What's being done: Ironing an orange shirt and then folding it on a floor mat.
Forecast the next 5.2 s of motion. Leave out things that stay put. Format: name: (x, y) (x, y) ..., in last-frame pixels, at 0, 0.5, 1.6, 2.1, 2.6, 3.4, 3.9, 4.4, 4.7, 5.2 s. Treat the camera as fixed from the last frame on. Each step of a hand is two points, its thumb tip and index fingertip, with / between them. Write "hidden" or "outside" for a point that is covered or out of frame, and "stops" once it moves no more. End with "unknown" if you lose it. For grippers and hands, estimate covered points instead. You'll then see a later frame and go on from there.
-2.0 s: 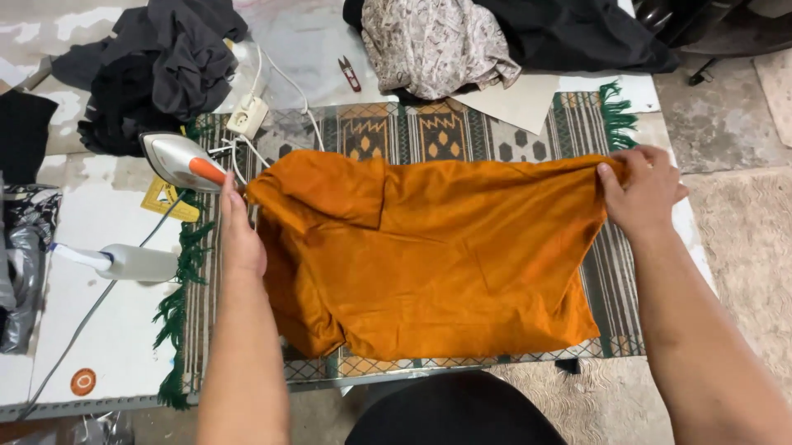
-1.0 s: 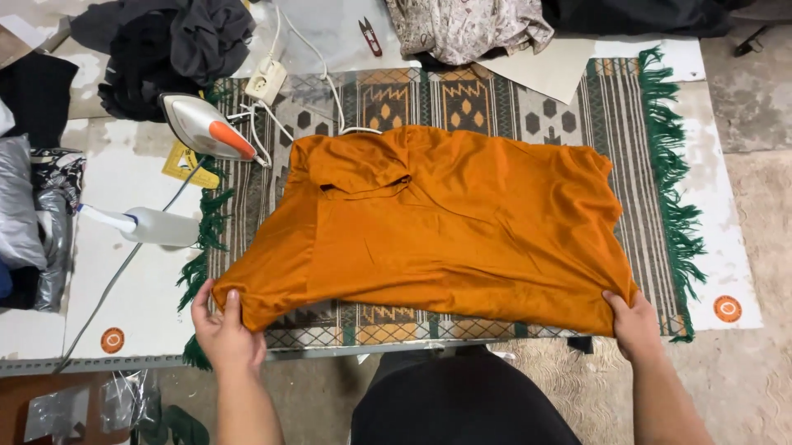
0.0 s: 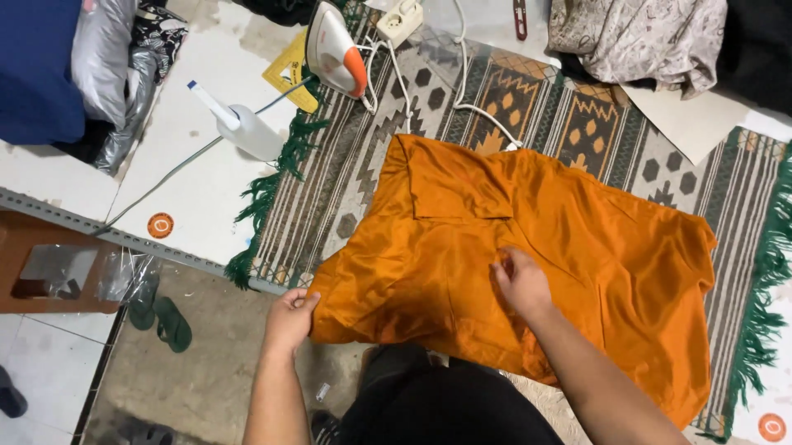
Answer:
orange satin shirt: (514, 266) (516, 229) (576, 128) (576, 128) (576, 128) (604, 257) (576, 243) (554, 241) (562, 228) (621, 248)
white power cord with plug: (457, 105) (457, 105) (444, 103) (533, 67) (532, 73) stops
left hand: (324, 295)/(320, 298) (405, 211)/(389, 206) unknown
right hand: (495, 266)/(500, 250) (489, 217)/(495, 222) (488, 181)/(471, 175) (593, 71)/(590, 42) (519, 103)/(531, 70) (590, 347)/(608, 346) (560, 275)/(570, 263) (512, 351)/(519, 335) (518, 355)/(517, 356) (698, 354)/(698, 347)

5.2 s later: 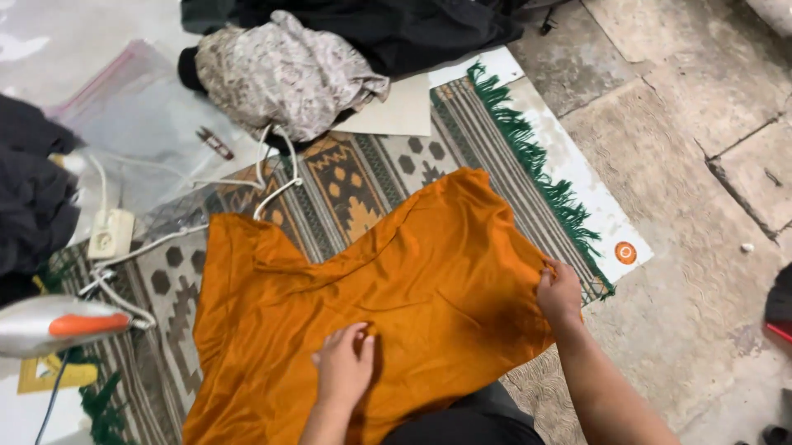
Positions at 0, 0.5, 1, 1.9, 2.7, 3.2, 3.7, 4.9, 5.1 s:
orange satin shirt: (377, 315) (522, 172) (544, 177) (650, 151) (596, 173) (593, 189) (476, 241) (553, 233) (597, 207)
left hand: (370, 339)/(368, 327) (507, 207)/(499, 176) (458, 182)/(459, 178) (493, 181)/(497, 182) (498, 140)/(501, 139) (519, 155)/(522, 141) (410, 339)/(394, 318) (535, 292)/(531, 283) (555, 257)/(568, 252)
right hand: (548, 269)/(547, 261) (492, 310)/(485, 288) (519, 293)/(522, 289) (540, 286)/(539, 276) (563, 293)/(569, 308) (573, 307)/(585, 322) (573, 300)/(588, 317) (571, 324)/(577, 318) (580, 325)/(583, 316)

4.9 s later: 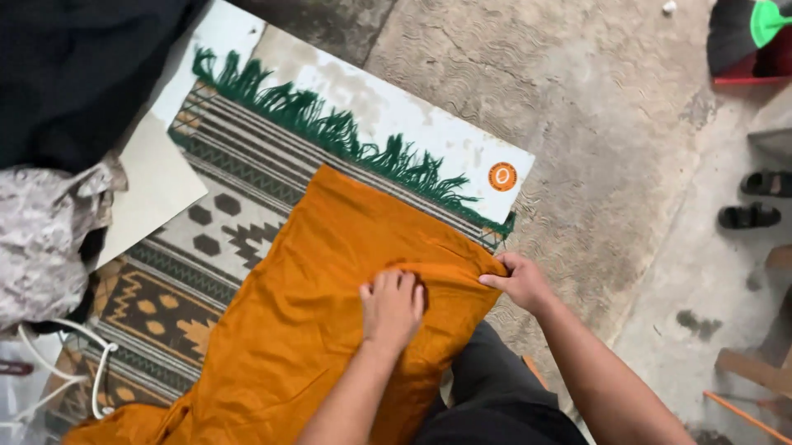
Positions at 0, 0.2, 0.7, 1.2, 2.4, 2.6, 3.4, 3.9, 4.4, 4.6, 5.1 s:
orange satin shirt: (316, 346) (301, 331) (307, 319) (338, 349) (316, 371) (327, 372) (322, 405) (295, 407) (308, 373) (314, 374) (309, 401)
left hand: (421, 290)/(414, 279) (422, 237)/(434, 219) (453, 264)/(460, 257) (358, 218)/(364, 220) (401, 438)/(405, 434) outside outside outside outside outside outside
right hand: (486, 278)/(491, 264) (494, 275)/(494, 262) (491, 295)/(488, 274) (497, 284)/(493, 287) (491, 331)/(484, 290) (477, 326)/(478, 312) (477, 310)/(473, 301) (458, 309)/(434, 277) (465, 263)/(461, 259) (468, 269)/(466, 262) (478, 262)/(477, 251)

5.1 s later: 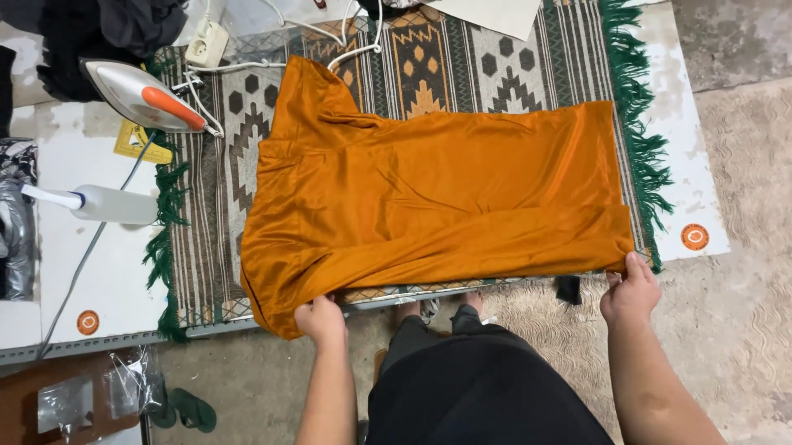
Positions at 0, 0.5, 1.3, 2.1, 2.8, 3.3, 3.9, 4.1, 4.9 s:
orange satin shirt: (433, 204) (429, 219) (418, 211) (409, 212) (414, 222) (399, 224) (416, 216) stops
left hand: (317, 298)/(324, 297) (339, 368)/(330, 353) (281, 301)/(261, 265) (280, 326)/(285, 330) (253, 364)/(263, 370) (263, 363)/(267, 375) (264, 366)/(270, 369) (249, 366)/(258, 370) (299, 361)/(280, 352)
right hand: (629, 255)/(630, 251) (639, 249)/(641, 248) (414, 327)/(406, 284) (433, 275)/(430, 266) (386, 328)/(382, 318) (392, 278)/(390, 252) (496, 257)/(459, 242) (486, 275)/(478, 268) (543, 279)/(546, 301)

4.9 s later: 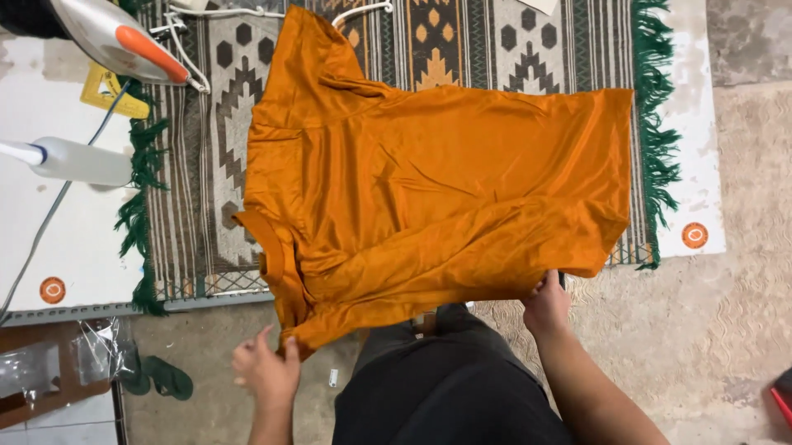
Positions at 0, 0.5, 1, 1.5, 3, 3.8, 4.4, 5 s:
orange satin shirt: (427, 198) (433, 190) (445, 191) (450, 185) (459, 157) (465, 158) (476, 172) (483, 171)
left hand: (291, 340)/(271, 329) (514, 278)/(514, 271) (531, 278)/(526, 276) (583, 252)/(585, 241) (578, 208)/(581, 208) (634, 225)/(599, 218) (639, 227)/(637, 226) (642, 218)/(643, 220)
right hand: (546, 267)/(548, 290) (554, 257)/(550, 259) (606, 270)/(623, 269) (595, 321)/(601, 329) (559, 258)/(565, 263) (608, 265)/(607, 275) (624, 246)/(616, 243) (626, 249)/(631, 239)

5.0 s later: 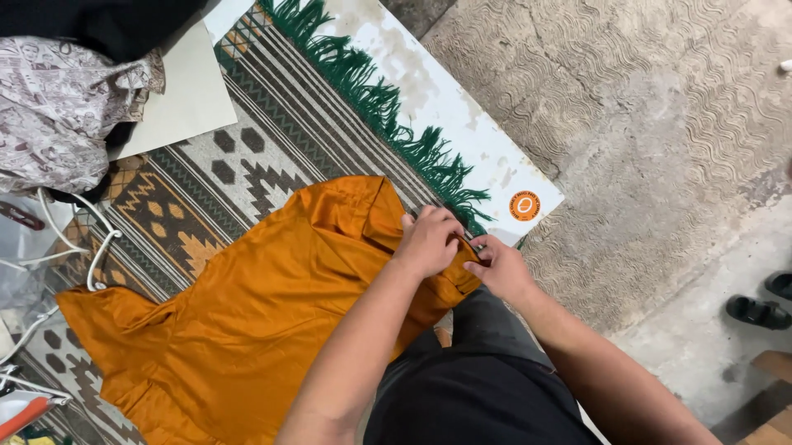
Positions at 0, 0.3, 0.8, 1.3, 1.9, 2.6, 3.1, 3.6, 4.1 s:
orange satin shirt: (272, 334) (256, 329) (276, 324) (275, 321) (285, 318) (251, 294) (248, 285) (253, 294) (274, 331)
left hand: (454, 240)/(460, 236) (373, 208)/(363, 185) (324, 137)/(327, 133) (325, 132)/(332, 129) (331, 129)/(335, 128) (330, 124)/(342, 124) (329, 116)/(341, 118) (378, 217)/(372, 190) (375, 286)/(354, 255)
right hand: (470, 267)/(474, 246) (474, 265)/(479, 250) (480, 266)/(479, 264) (454, 298)/(463, 287) (498, 281)/(503, 281) (437, 218)/(438, 204) (377, 158)/(382, 139) (407, 195)/(406, 175) (426, 272)/(415, 232)

